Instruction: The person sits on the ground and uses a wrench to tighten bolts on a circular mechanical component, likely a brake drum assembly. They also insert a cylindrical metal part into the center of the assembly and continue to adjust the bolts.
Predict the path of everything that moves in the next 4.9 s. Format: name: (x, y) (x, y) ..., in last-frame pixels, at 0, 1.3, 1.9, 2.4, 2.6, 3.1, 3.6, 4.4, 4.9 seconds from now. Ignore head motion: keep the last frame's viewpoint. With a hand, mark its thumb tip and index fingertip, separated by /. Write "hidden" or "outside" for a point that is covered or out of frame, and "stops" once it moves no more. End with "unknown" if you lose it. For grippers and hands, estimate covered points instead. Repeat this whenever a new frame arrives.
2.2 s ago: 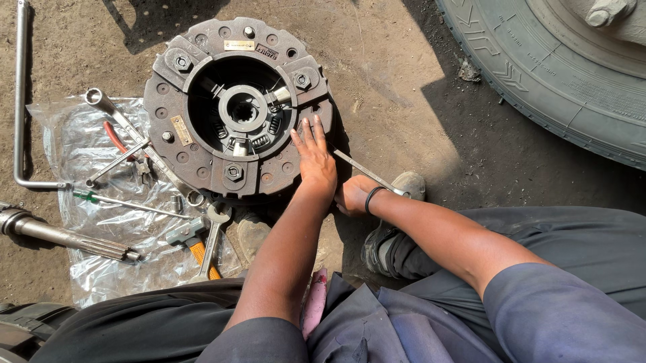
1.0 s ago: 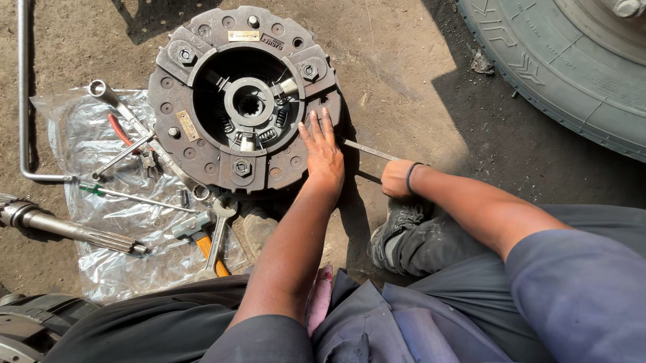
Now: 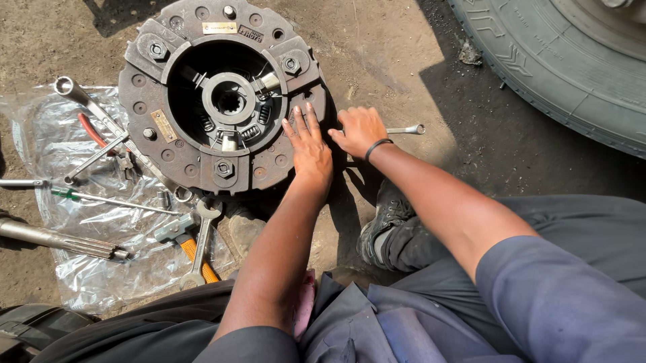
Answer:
slim silver double-ended ring wrench: (378, 131) (352, 181) (336, 145) (329, 138) (327, 117) (347, 141) (342, 192) (349, 188) (339, 183)
left hand: (320, 151)/(313, 139) (328, 144)/(320, 126) (280, 179)/(254, 118) (278, 185)/(258, 129) (294, 173)/(264, 118) (312, 126)/(279, 95) (307, 157)/(315, 137) (309, 165)/(302, 154) (304, 168)/(296, 153)
right hand: (332, 135)/(344, 130) (329, 140)/(333, 147) (314, 121)/(324, 138) (307, 112)/(323, 123) (307, 94)/(322, 104) (331, 103)/(333, 115) (325, 160)/(324, 165) (322, 159)/(324, 170) (336, 208)/(340, 203)

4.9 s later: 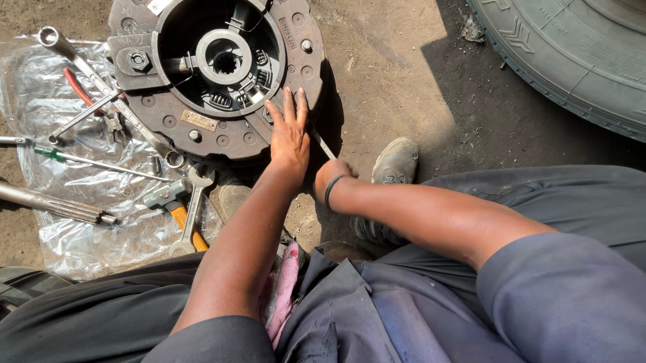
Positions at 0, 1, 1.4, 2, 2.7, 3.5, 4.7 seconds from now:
slim silver double-ended ring wrench: (335, 163) (356, 159) (355, 157) (364, 129) (366, 121) (364, 92) (360, 74)
left hand: (299, 147)/(291, 131) (306, 144)/(301, 123) (306, 147)/(299, 129) (308, 144)/(298, 126) (308, 140)/(298, 123) (308, 141)/(298, 131) (310, 138)/(309, 123)
right hand: (332, 190)/(336, 185) (351, 201)/(353, 199) (332, 209)/(331, 209) (357, 175)/(361, 173) (351, 155)/(358, 154) (358, 77)/(355, 83) (362, 62)/(355, 75)

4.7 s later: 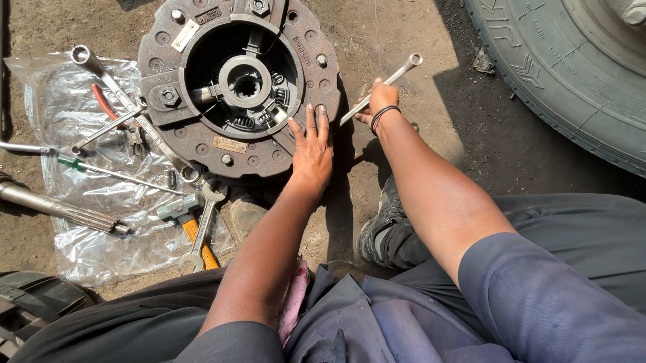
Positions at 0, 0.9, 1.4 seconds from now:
slim silver double-ended ring wrench: (376, 93) (327, 161) (296, 196)
left hand: (326, 151)/(325, 137) (222, 166)/(217, 171) (239, 178)/(238, 182)
right hand: (378, 82)/(370, 93) (333, 145)/(321, 162) (303, 202)/(288, 195)

